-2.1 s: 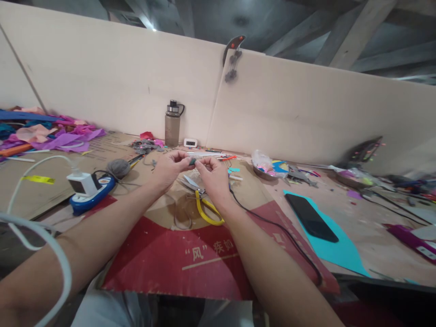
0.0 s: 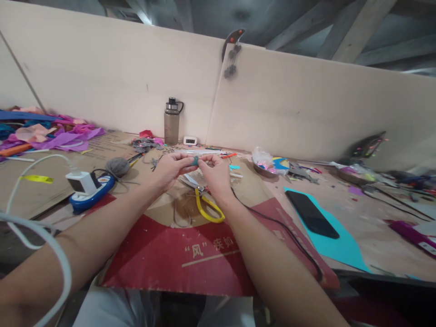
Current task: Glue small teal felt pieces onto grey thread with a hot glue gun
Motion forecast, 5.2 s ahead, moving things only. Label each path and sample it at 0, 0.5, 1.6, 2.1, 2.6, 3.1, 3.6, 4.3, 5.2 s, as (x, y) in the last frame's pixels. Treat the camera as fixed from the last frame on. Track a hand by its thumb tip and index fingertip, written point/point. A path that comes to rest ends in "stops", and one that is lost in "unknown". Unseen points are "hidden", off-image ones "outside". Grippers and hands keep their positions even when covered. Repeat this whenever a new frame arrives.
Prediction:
small teal felt piece wound with grey thread: (196, 161) (188, 157) (174, 150) (173, 153) (185, 164) (185, 163) (178, 157) stops
blue hot glue gun: hidden (226, 178) (226, 178) (216, 171) (217, 173) (222, 151) (216, 145) (201, 149) (199, 151)
left hand: (196, 159)/(194, 160) (189, 153)/(187, 155) (175, 147)/(173, 148) (174, 150)/(172, 152) (184, 163)/(185, 164) (186, 161)/(184, 164) (179, 155)/(178, 158) stops
right hand: (199, 160)/(200, 161) (196, 163)/(196, 166) (220, 163)/(221, 166) (220, 181)/(221, 181) (218, 172)/(218, 177) (220, 162)/(220, 163) (211, 157)/(210, 155) (201, 165)/(198, 165) (199, 167)/(198, 159)

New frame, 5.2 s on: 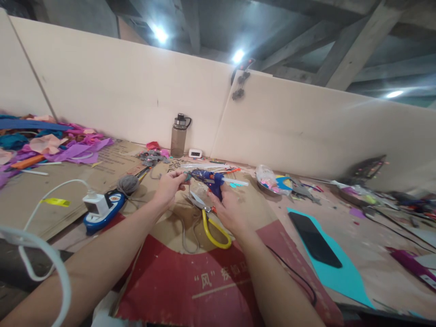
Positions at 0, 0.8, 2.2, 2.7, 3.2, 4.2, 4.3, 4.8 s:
small teal felt piece wound with grey thread: (187, 177) (187, 177) (187, 175) (185, 175) (191, 177) (198, 180) stops
blue hot glue gun: (212, 179) (212, 179) (215, 177) (214, 179) (229, 187) (237, 199) stops
left hand: (190, 174)/(187, 176) (190, 174)/(187, 177) (188, 173)/(185, 175) (186, 172)/(185, 175) (191, 175)/(189, 178) (199, 178)/(197, 180) stops
right hand: (210, 191)/(208, 182) (210, 191)/(209, 181) (213, 190)/(211, 190) (211, 190)/(210, 184) (228, 191)/(231, 197) (202, 182)/(203, 182) stops

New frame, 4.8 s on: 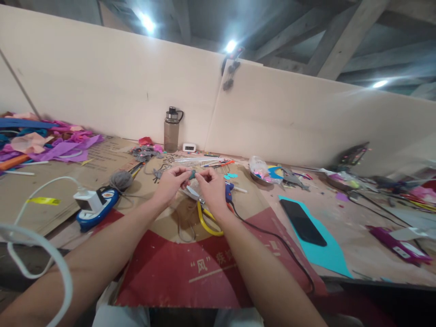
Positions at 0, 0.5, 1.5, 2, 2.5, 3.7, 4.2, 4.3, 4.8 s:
small teal felt piece wound with grey thread: (193, 174) (193, 175) (196, 181) (201, 180) (217, 174) (202, 182) (198, 185) stops
left hand: (193, 172)/(192, 173) (193, 173)/(192, 174) (198, 179)/(197, 181) (200, 179)/(201, 179) (212, 218)/(215, 222) (201, 181)/(200, 187) (199, 183)/(198, 184) (198, 183)/(198, 184) (203, 183)/(199, 183)
right hand: (198, 174)/(198, 177) (197, 173)/(199, 173) (200, 181)/(199, 181) (205, 178)/(207, 178) (221, 173)/(227, 175) (205, 180)/(205, 181) (201, 184)/(201, 184) stops

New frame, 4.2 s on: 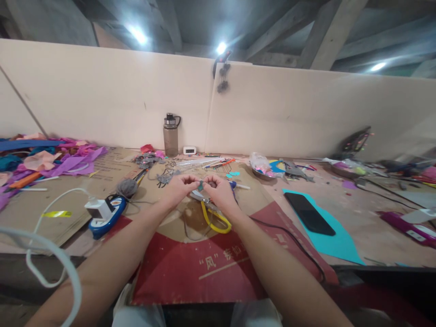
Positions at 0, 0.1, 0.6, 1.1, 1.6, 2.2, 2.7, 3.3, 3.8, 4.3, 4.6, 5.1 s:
small teal felt piece wound with grey thread: (200, 185) (200, 185) (201, 185) (199, 184) (198, 182) (184, 173) stops
blue hot glue gun: (232, 185) (232, 185) (232, 185) (232, 185) (232, 185) (232, 185) (222, 183) (226, 169) (214, 168) (208, 171) stops
left hand: (201, 183)/(200, 184) (200, 183)/(200, 184) (204, 183)/(201, 184) (202, 180)/(200, 183) (201, 179)/(198, 182) (186, 170)/(184, 172) stops
right hand: (203, 184)/(203, 184) (202, 185)/(203, 185) (203, 184)/(203, 184) (203, 182)/(203, 182) (201, 183)/(202, 180) (202, 185)/(201, 189) (224, 189)/(227, 186) (224, 180)/(223, 177) (212, 181)/(209, 177) (209, 183)/(207, 178) (207, 182)/(207, 174) (207, 183)/(206, 174)

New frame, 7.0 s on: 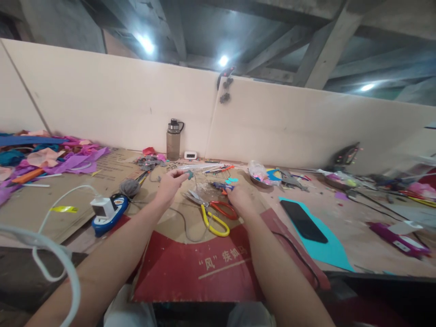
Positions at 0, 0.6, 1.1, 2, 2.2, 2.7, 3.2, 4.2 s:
small teal felt piece wound with grey thread: (189, 174) (195, 178) (204, 182) (199, 181) (199, 178) (198, 180) (200, 181) (202, 185)
blue hot glue gun: (222, 186) (236, 190) stops
left hand: (191, 174)/(189, 174) (198, 179)/(191, 179) (199, 180)/(199, 182) (201, 182)/(193, 184) (200, 181)/(193, 181) (203, 183)/(197, 181) (205, 184)/(201, 181) (207, 188)/(206, 186)
right hand: (223, 185)/(224, 188) (202, 177)/(202, 178) (207, 178)/(207, 181) (207, 181)/(207, 186) (206, 180)/(206, 184) (207, 180)/(207, 185) (208, 179)/(206, 187) (208, 179)/(207, 190)

